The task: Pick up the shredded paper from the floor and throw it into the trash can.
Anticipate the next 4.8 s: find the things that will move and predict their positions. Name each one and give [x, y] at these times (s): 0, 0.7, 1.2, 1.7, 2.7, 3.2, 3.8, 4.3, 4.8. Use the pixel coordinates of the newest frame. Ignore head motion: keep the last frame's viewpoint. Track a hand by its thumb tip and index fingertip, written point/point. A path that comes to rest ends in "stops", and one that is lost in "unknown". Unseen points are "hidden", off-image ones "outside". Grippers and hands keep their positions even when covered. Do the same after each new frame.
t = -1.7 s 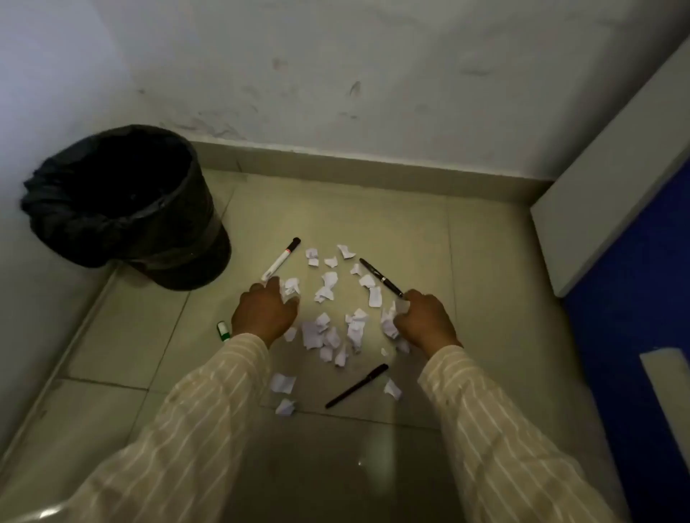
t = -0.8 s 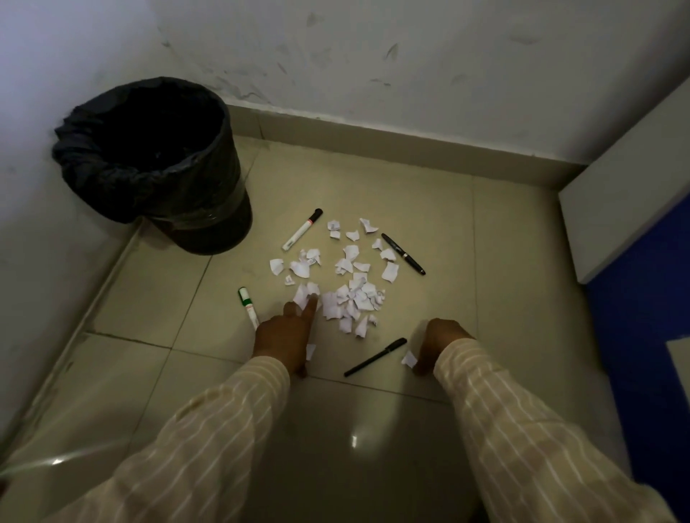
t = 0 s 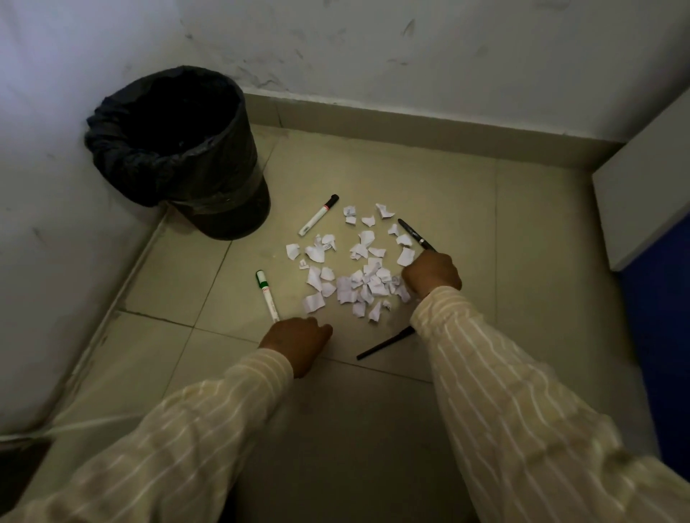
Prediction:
bunch of white paper scraps: [365, 289] [365, 289] [351, 284] [349, 291] [165, 133] hidden hidden hidden hidden
bunch of white paper scraps: [364, 246] [364, 246] [364, 246] [364, 246] [364, 246] [364, 246] [349, 273] [347, 298] [327, 249]
left hand: [298, 354]/[318, 331] [316, 321]/[326, 275] [334, 302]/[320, 254] [354, 293]/[346, 276] [141, 121]/[142, 85] [305, 243]/[306, 223] [312, 276]/[323, 255] [347, 319]/[338, 284] [334, 256]/[331, 253]
right hand: [414, 272]/[419, 271] [395, 297]/[396, 294] [377, 289]/[379, 284] [345, 296]/[349, 292] [187, 109]/[182, 91] [386, 260]/[389, 260] [372, 267]/[371, 247] [354, 319]/[350, 280] [333, 271]/[336, 262]

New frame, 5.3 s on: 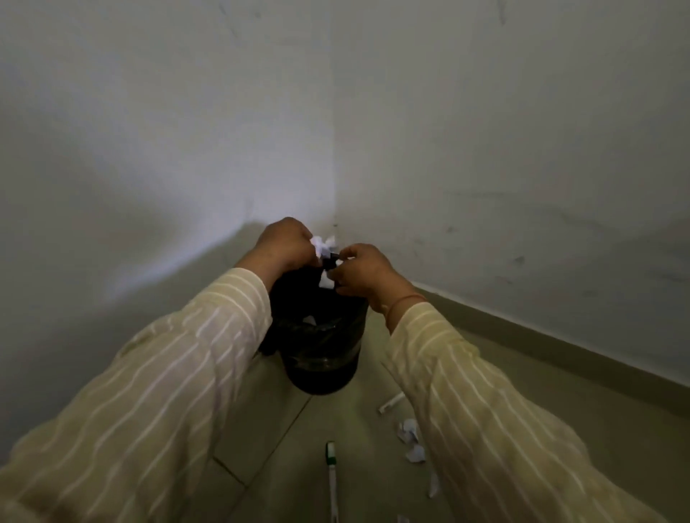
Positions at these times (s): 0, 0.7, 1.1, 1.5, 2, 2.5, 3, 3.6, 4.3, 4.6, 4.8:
bunch of white paper scraps: outside outside outside outside outside outside outside [424, 399] hidden hidden hidden
left hand: [324, 256]/[314, 252] [431, 442]/[435, 413] [441, 488]/[446, 450] outside/[411, 461] outside/[415, 448] outside/[417, 460] [424, 508]/[430, 500] [393, 363]/[398, 348] [322, 293]/[336, 270] [419, 403]/[433, 383] [421, 450]/[430, 429]
right hand: [331, 278]/[331, 268] [498, 500]/[497, 470] [489, 507]/[495, 468] [467, 514]/[460, 478] [445, 516]/[460, 485] [437, 512]/[434, 466] [423, 520]/[431, 517] [397, 371]/[398, 361] [420, 319]/[416, 312] [501, 430]/[492, 423] [464, 501]/[466, 469]

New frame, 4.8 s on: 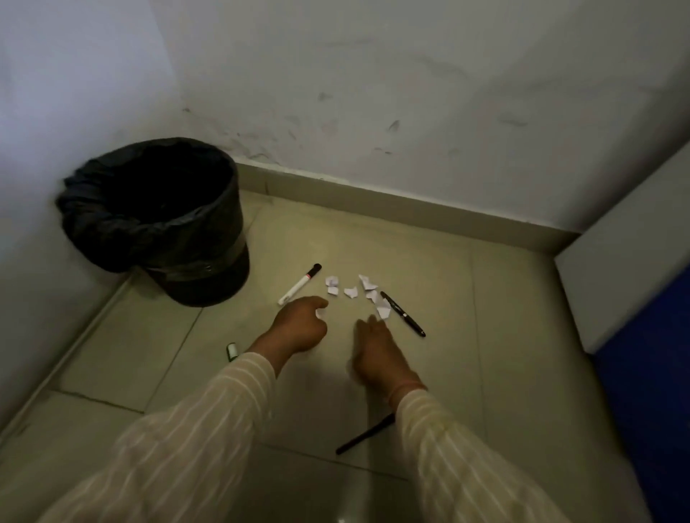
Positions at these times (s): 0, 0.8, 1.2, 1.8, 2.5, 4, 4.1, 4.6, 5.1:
bunch of white paper scraps: [351, 292] [333, 303] [328, 308] [336, 336] [329, 319] hidden hidden hidden hidden
small white paper scrap: hidden hidden hidden hidden hidden [301, 280] [301, 280] [294, 201] [161, 166]
left hand: [317, 323]/[326, 303] [307, 324]/[311, 300] [301, 323]/[303, 295] [320, 366]/[324, 315] [328, 329]/[327, 321] [276, 309]/[278, 289] [273, 317]/[276, 296] [277, 283]/[274, 258] [116, 167]/[134, 135]
right hand: [360, 352]/[362, 328] [352, 308]/[362, 277] [340, 313]/[336, 289] [357, 351]/[346, 310] [320, 331]/[332, 334] [299, 317]/[292, 283] [297, 318]/[292, 284] [299, 243]/[296, 203] [180, 151]/[153, 146]

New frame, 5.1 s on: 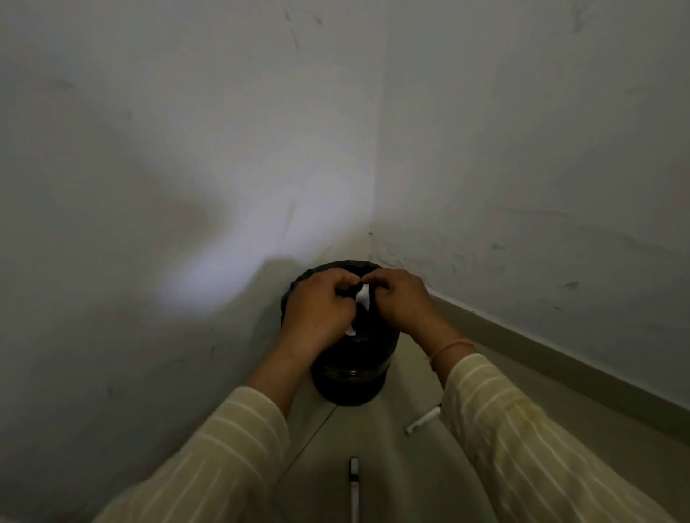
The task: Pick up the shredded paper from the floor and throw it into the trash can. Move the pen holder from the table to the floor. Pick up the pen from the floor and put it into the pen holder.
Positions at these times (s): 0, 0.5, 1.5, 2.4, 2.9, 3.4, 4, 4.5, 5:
cream pen holder: hidden hidden hidden outside [494, 484] [484, 494] stops
white marker with black cap: [425, 419] [425, 419] [425, 419] [425, 419] [425, 419] [427, 410] [447, 395] [458, 448] [458, 484]
white marker with green cap: [355, 491] [355, 491] [355, 491] [355, 491] [355, 491] [355, 491] [355, 491] [353, 504] [352, 517]
black pen with metal trim: [560, 515] [560, 515] [560, 515] [560, 515] [560, 515] [548, 498] [538, 444] [522, 465] [522, 465]
left hand: [344, 301]/[361, 278] [425, 341]/[431, 320] unknown
right hand: [381, 288]/[362, 279] [458, 340]/[449, 332] unknown

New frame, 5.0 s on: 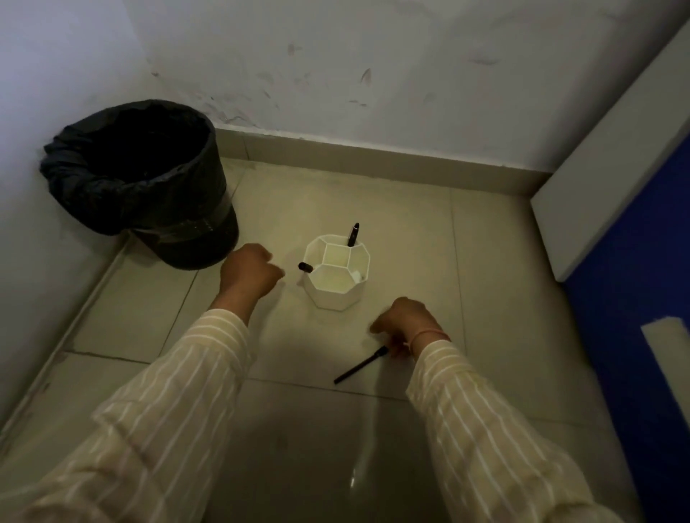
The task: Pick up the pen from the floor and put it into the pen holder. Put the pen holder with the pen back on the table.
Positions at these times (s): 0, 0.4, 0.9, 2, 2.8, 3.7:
cream pen holder: [335, 272] [335, 272] [335, 272] [335, 272] [335, 269] outside
white marker with green cap: [243, 329] [243, 344] [256, 250] [350, 283] stops
slim black pen: [362, 364] [376, 359] [366, 295] [418, 242] [360, 258] [360, 258]
left hand: [283, 272]/[268, 258] [242, 330]/[226, 312] [263, 249]/[231, 223] [295, 210]/[296, 217] [323, 306]/[304, 247] unknown
right hand: [371, 334]/[384, 333] [381, 329]/[388, 325] [362, 303]/[376, 301] [415, 239]/[414, 243] [344, 314]/[356, 266] unknown

